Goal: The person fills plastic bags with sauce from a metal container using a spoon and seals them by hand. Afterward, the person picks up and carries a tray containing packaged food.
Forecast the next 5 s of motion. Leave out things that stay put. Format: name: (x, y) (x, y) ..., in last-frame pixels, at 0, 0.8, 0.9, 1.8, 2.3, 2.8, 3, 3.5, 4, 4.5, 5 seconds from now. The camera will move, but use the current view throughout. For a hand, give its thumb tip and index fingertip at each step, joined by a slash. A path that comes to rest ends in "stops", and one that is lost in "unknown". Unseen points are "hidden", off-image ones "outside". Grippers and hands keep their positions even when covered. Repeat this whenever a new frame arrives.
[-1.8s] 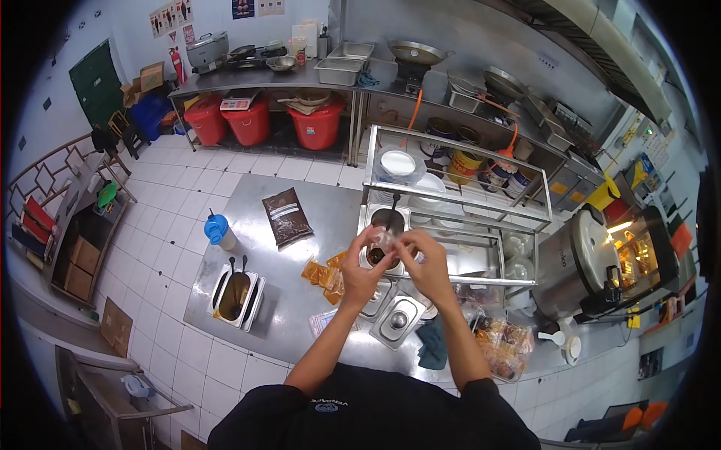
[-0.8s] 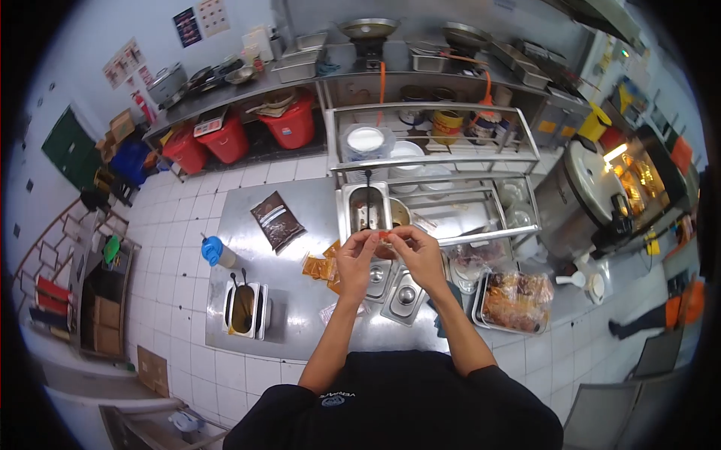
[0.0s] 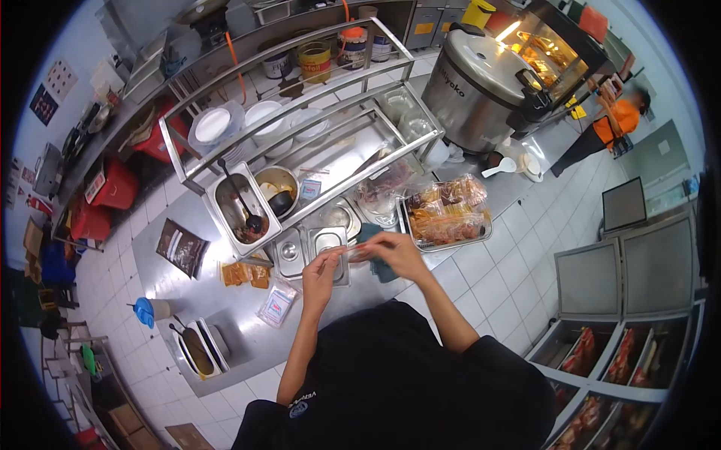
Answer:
small clear sauce bag: hidden hidden hidden hidden hidden (287, 287) (288, 288) (295, 275) (296, 274) (301, 274) (306, 279)
pack of empty plastic bags: (277, 304) (277, 304) (277, 304) (281, 295) (278, 298) (269, 305) (269, 305) (256, 319) stops
dark teal cloth: (377, 252) (373, 251) (370, 255) (350, 270) stops
left hand: (336, 256)/(340, 251) (328, 269)/(320, 255) (349, 265)/(340, 247) (289, 308)/(263, 291) (291, 309)/(268, 292) (287, 311)/(264, 295) (288, 311)/(265, 295) (282, 283)/(284, 277) (285, 283)/(285, 280) (288, 275)/(291, 270) (289, 281)/(296, 279)
right hand: (371, 246)/(367, 245) (384, 246)/(389, 233) (377, 257)/(381, 248) (292, 287)/(289, 286) (288, 293)/(289, 288) (291, 285)/(292, 283) (291, 285)/(295, 285) (293, 267)/(294, 265) (297, 259)/(301, 263) (298, 262)/(300, 263) (296, 266)/(299, 267)

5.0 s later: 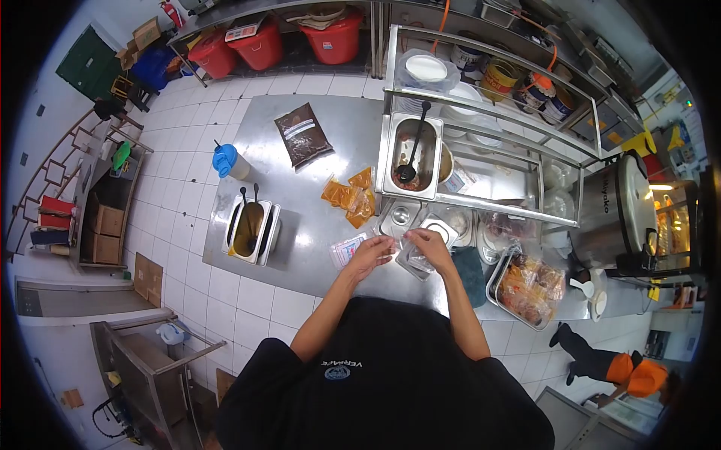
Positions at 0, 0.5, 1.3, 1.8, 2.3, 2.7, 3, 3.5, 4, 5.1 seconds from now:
small clear sauce bag: (406, 250) (390, 251) (393, 256) (394, 253) (386, 259) (388, 254) (378, 264) (379, 244) (379, 237) (372, 210)
black long-handled spoon: (416, 142) (416, 142) (416, 142) (416, 142) (416, 142) (416, 142) (416, 142) (416, 142) (428, 154) (419, 169)
left hand: (391, 241)/(396, 243) (390, 242)/(391, 241) (392, 259)/(389, 260) (394, 251)/(388, 252) (385, 245)/(382, 246) (389, 236)/(395, 245) (390, 240)/(394, 250) (385, 257)/(394, 245) (373, 228)/(388, 221) (369, 209)/(381, 190)
right hand: (409, 234)/(407, 236) (392, 238)/(397, 236) (392, 253)/(396, 258) (397, 243)/(404, 248) (388, 265)/(387, 262) (402, 239)/(395, 247) (389, 263)/(383, 268) (417, 140)/(429, 132) (435, 134)/(437, 138) (432, 174)/(423, 168)

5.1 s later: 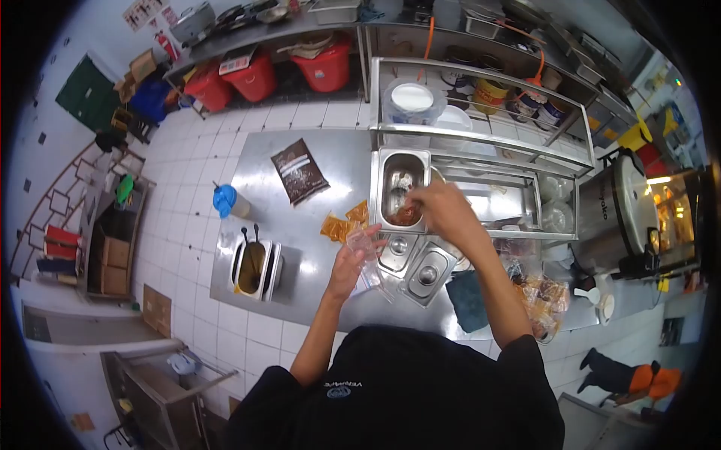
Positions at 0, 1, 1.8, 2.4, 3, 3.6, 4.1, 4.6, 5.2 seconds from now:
small clear sauce bag: (365, 250) (374, 251) (373, 253) (375, 256) (375, 234) (389, 206) (390, 205) (386, 202) (351, 209)
black long-handled spoon: (410, 204) (406, 201) (408, 205) (435, 204) (445, 199) (458, 185) (416, 190) (407, 186) (399, 183)
left hand: (361, 250)/(373, 229) (389, 263)/(383, 232) (388, 267)/(384, 239) (388, 270)/(384, 241) (388, 245)/(378, 219) (405, 215)/(389, 188) (405, 213)/(389, 188) (404, 207)/(383, 184) (371, 208)/(352, 191)
right hand: (421, 211)/(412, 205) (397, 195)/(405, 195) (411, 197)/(407, 202) (461, 195)/(448, 200) (479, 195)/(464, 198) (500, 172)/(482, 178) (413, 196)/(413, 189) unknown

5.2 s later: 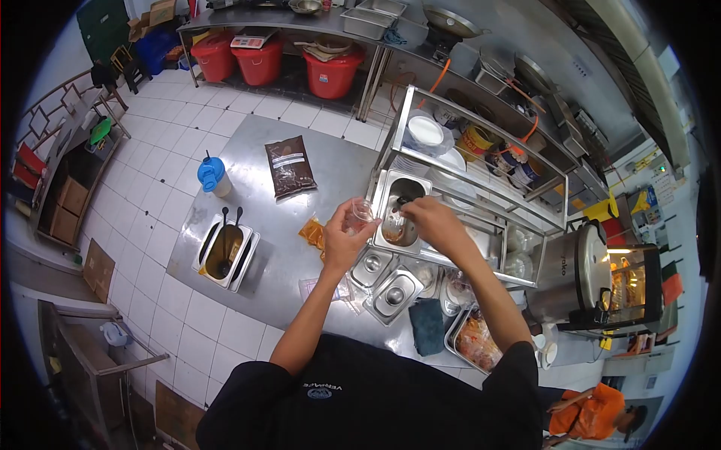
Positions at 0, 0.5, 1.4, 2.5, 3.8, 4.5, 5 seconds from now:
small clear sauce bag: (357, 217) (361, 226) (368, 230) (374, 243) (391, 220) (365, 210) (381, 214)
black long-handled spoon: (402, 205) (399, 210) (390, 212) (425, 212) (435, 219) (410, 209) (444, 199)
left hand: (377, 222)/(362, 201) (379, 231)/(366, 210) (383, 240)/(375, 219) (389, 257)/(385, 232) (406, 230)/(395, 209) (382, 218)/(371, 195) (396, 226)/(384, 201)
right hand: (412, 217)/(410, 212) (408, 215)/(402, 205) (390, 213)/(394, 209) (456, 207)/(445, 211) (460, 236)/(457, 231) (439, 195)/(430, 202) (485, 198)/(471, 200)

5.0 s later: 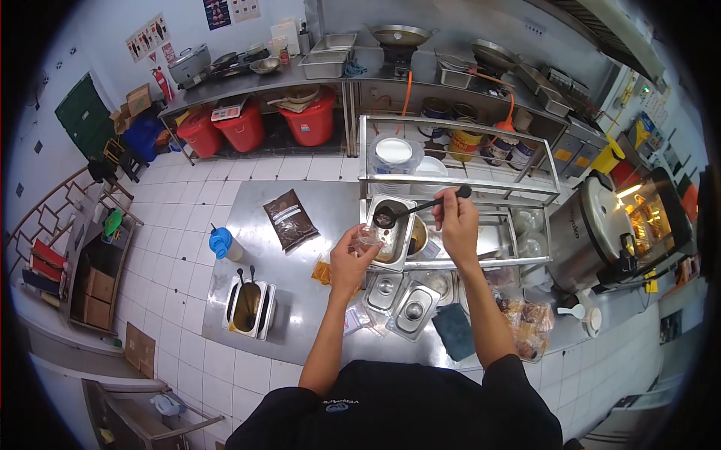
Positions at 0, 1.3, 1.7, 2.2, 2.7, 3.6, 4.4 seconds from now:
small clear sauce bag: (364, 240) (366, 242) (384, 247) (413, 272) (461, 319) hidden hidden
black long-handled spoon: (418, 208) (384, 223) stops
large clear bag of dark red packets: (497, 280) (497, 280) (497, 280) (497, 280) (497, 280) (497, 280) (544, 308)
left hand: (379, 246)/(365, 227) (378, 246)/(357, 222) (371, 236)/(374, 229) (400, 257)/(402, 255) (455, 310)/(456, 310) (477, 323)/(472, 315) (532, 315)/(534, 315)
right hand: (445, 194)/(434, 200) (384, 243)/(393, 222) (396, 233)/(396, 232) (433, 266)/(431, 266) (476, 317)/(475, 317) (552, 337)/(555, 339) (538, 337)/(534, 346)

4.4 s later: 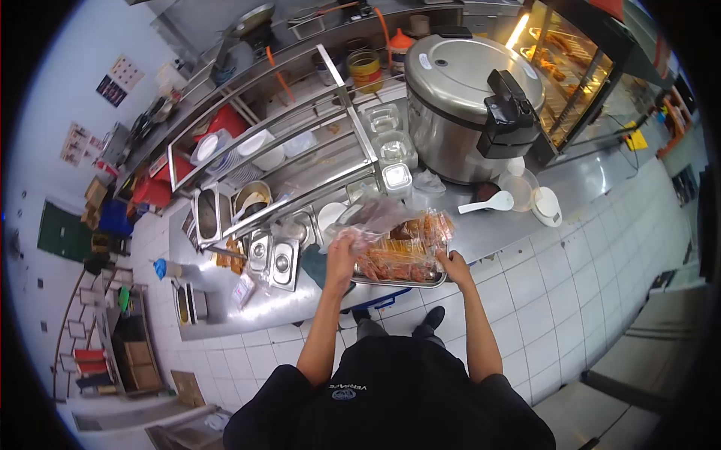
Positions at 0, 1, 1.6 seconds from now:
metal tray of packaged food: (400, 253) (411, 260) (552, 264)
large clear bag of dark red packets: (372, 222) (405, 239) (552, 235)
left hand: (353, 236)/(361, 235) (354, 243)/(353, 245) (518, 248)/(513, 255)
right hand: (437, 251)/(445, 262) (461, 241)/(460, 251) (598, 236)/(587, 244)

